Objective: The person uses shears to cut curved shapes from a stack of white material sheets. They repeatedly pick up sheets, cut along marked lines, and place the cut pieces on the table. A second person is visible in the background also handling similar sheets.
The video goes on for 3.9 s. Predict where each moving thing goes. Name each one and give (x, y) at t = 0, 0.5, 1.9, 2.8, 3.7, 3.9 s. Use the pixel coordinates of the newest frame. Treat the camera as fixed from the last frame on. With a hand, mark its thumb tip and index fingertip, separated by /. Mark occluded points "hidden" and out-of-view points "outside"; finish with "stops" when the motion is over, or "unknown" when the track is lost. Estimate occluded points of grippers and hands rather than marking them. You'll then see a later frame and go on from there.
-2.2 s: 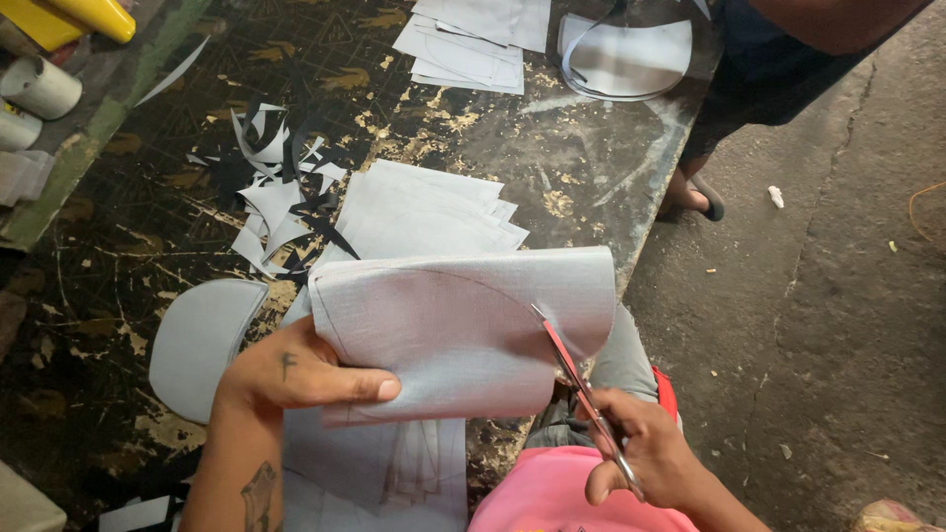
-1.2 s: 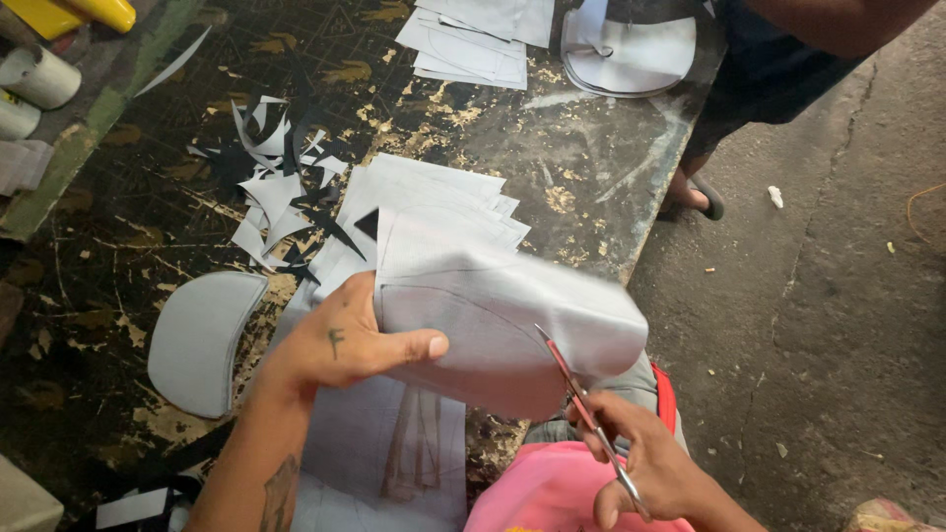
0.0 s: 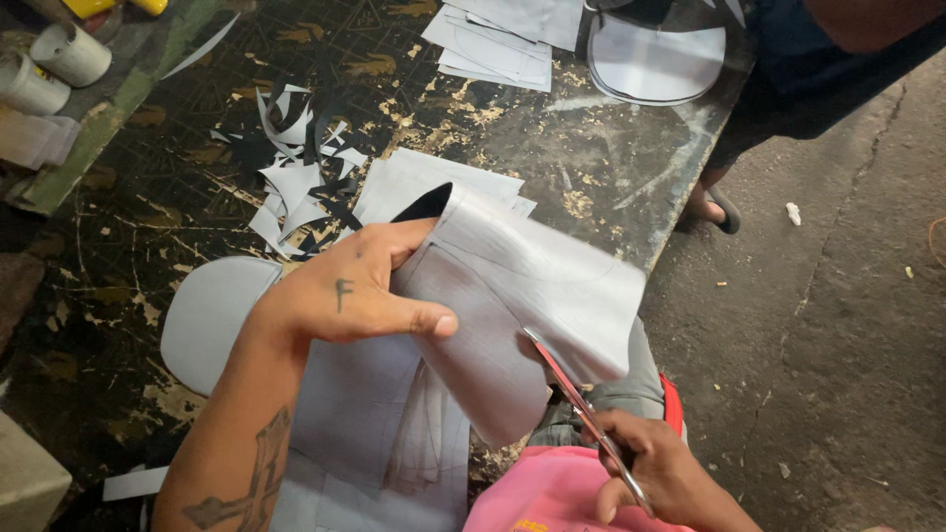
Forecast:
red-bladed metal shears: (585, 412) (593, 417) (589, 416) (580, 414) (555, 412) (555, 401)
curved white cut piece: (480, 347) (516, 364) (525, 401) (519, 416) (490, 416) (482, 381)
white marked sheet with black backing: (569, 288) (598, 316) (585, 331) (587, 341) (539, 335) (537, 333)
left hand: (450, 334)/(480, 251) (489, 348)/(521, 269) (503, 383)/(550, 310) (497, 399)/(543, 338) (468, 396)/(508, 346) (451, 347)/(471, 298)
right hand: (597, 514)/(587, 436) (593, 524)/(581, 434) (620, 523)/(578, 437) (602, 512)/(583, 446) (563, 499)/(560, 443) (554, 480)/(555, 428)

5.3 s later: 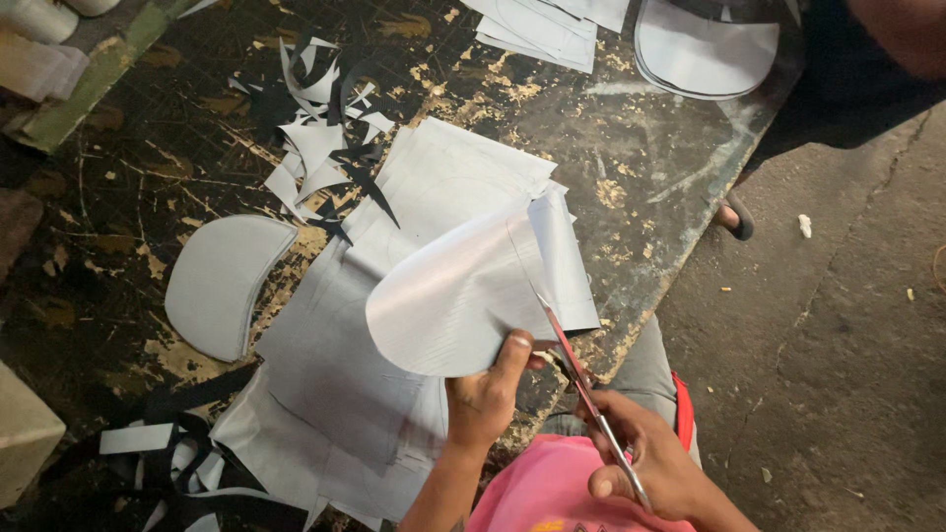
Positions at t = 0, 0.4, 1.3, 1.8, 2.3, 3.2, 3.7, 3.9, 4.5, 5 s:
red-bladed metal shears: (588, 400) (589, 400) (589, 397) (587, 395) (589, 397) (613, 401) (625, 407) (622, 401) (612, 395) (617, 412)
curved white cut piece: (458, 303) (462, 317) (462, 318) (470, 321) (471, 321) (495, 330) (505, 338) (506, 331) (502, 334) (510, 332)
left hand: (519, 337)/(527, 335) (524, 342)/(529, 331) (525, 343)/(531, 347) (531, 349)/(534, 352) (534, 348)/(537, 351) (486, 357)/(488, 328) (512, 390)/(511, 369) stops
right hand: (596, 485)/(581, 417) (595, 486)/(580, 417) (589, 479)/(584, 423) (590, 490)/(583, 423) (581, 478)/(584, 426) (616, 495)/(598, 416) (626, 495)/(597, 412) (628, 498)/(597, 409) (606, 482)/(602, 421) (602, 479)/(601, 426)

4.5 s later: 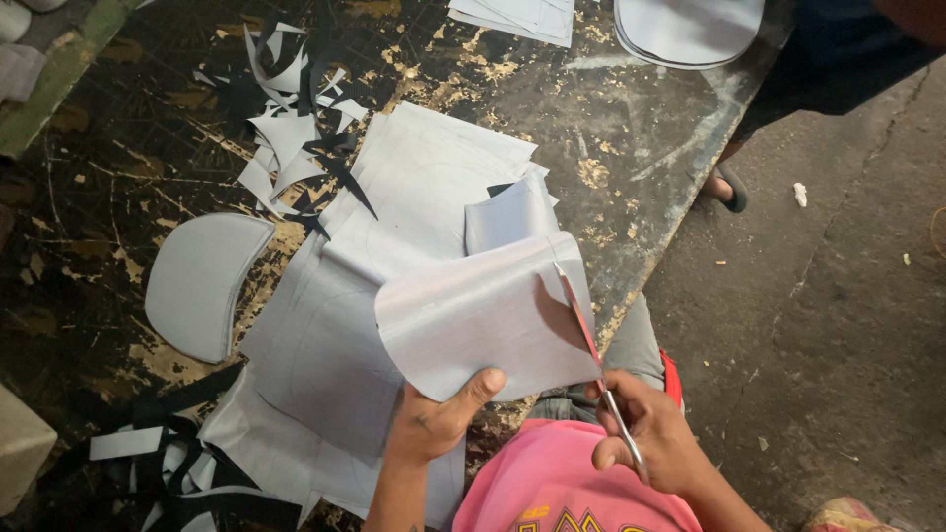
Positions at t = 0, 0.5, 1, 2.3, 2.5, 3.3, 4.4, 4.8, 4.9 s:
red-bladed metal shears: (599, 374) (605, 390) (611, 401) (595, 357) (598, 355) (606, 322) (612, 352) stops
curved white cut piece: (485, 318) (493, 316) (499, 315) (510, 333) (514, 333) (520, 329) (537, 356) stops
left hand: (494, 375)/(492, 352) (499, 374)/(496, 349) (507, 381)/(503, 350) (480, 388)/(483, 361) (487, 393)/(492, 375) (511, 403)/(509, 378) (529, 433)/(527, 410) (530, 434)/(526, 403) (528, 432)/(524, 400)
right hand: (594, 460)/(590, 400) (590, 458)/(589, 404) (584, 454)/(589, 402) (606, 477)/(580, 384) (597, 475)/(581, 385) (592, 461)/(592, 391) (597, 446)/(591, 367) (591, 441)/(583, 371) (589, 438)/(582, 370)

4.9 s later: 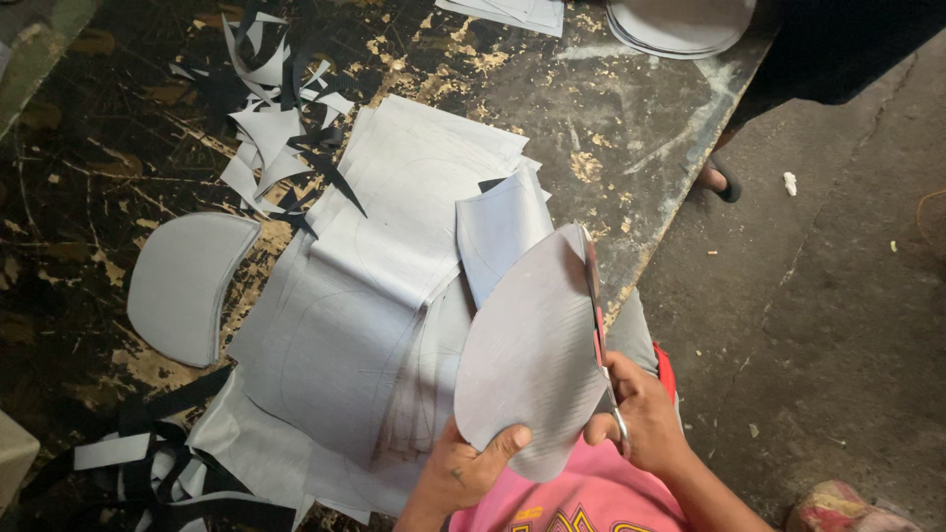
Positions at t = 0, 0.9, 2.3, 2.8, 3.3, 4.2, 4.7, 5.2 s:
red-bladed metal shears: (602, 347) (593, 342) hidden hidden hidden (646, 351) (589, 346) (533, 382)
curved white cut piece: (529, 352) (526, 356) (161, 275) (177, 272) (168, 269) stops
white marked sheet with black backing: (501, 225) (501, 225) (501, 225) (501, 225) (501, 225) (523, 250) (394, 260) (394, 260)
left hand: (523, 429)/(518, 396) (519, 433)/(521, 424) (151, 303)/(129, 295) (150, 296)/(132, 290) (146, 285)/(108, 271) (519, 207)/(503, 181) (395, 353)/(389, 357) (513, 381)/(526, 342)
right hand: (585, 434)/(576, 364) (567, 414)/(574, 366) unknown

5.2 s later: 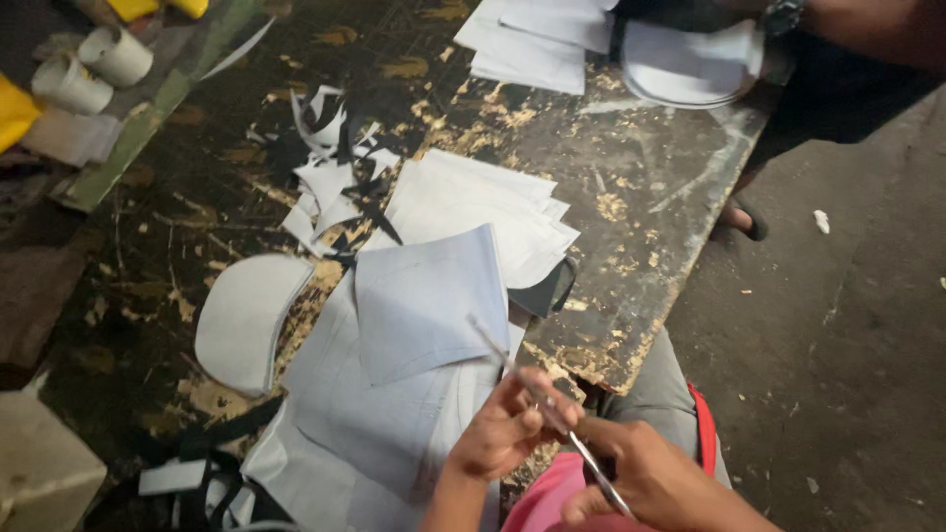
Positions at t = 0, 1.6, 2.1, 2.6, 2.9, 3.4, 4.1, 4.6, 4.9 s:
red-bladed metal shears: (554, 418) (556, 379) (528, 367) (542, 375) (609, 372) (645, 368) (656, 384) (620, 382) (619, 387)
white marked sheet with black backing: (432, 301) (432, 301) (432, 301) (432, 301) (432, 301) (432, 301) (443, 317) (492, 315) (514, 321)
left hand: (534, 416)/(546, 378) (562, 422)/(581, 391) (540, 405)/(550, 375) (553, 403)/(559, 361) (454, 365)/(433, 323) (392, 318)/(343, 303) (420, 371)/(434, 368) (510, 321)/(531, 302) (529, 322)/(542, 295)
right hand: (572, 496)/(561, 431) (596, 415)/(586, 423) unknown

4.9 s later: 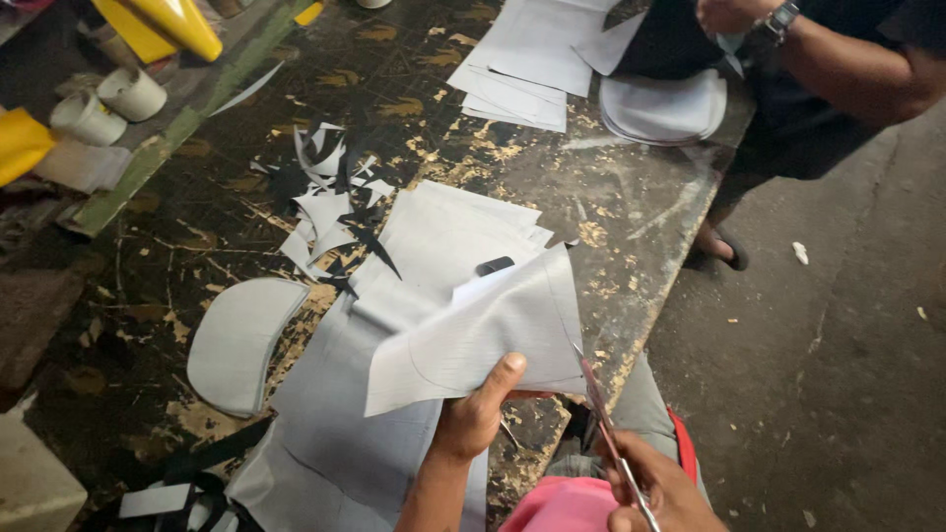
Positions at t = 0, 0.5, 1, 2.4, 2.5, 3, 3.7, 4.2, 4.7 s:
red-bladed metal shears: (608, 429) (611, 429) (610, 428) (617, 426) (617, 424) (617, 425) (622, 441) (621, 436) (633, 400)
white marked sheet with black backing: (495, 340) (510, 337) (509, 337) (535, 362) (538, 365) (529, 371) (531, 378) (535, 384) (556, 384)
left hand: (516, 354)/(531, 330) (525, 359)/(540, 341) (525, 358)/(543, 348) (553, 409)/(554, 383) (556, 411)/(559, 387) (556, 412)/(556, 396) (568, 417)/(559, 392) (570, 423)/(564, 401) (590, 457)/(562, 398)
right hand: (613, 522)/(605, 445) (613, 513)/(601, 440) (609, 511)/(602, 442) (612, 515)/(599, 444) (612, 517)/(597, 446) (609, 508)/(605, 457) (604, 502)/(605, 465) (599, 505)/(607, 469) (613, 496)/(614, 446)

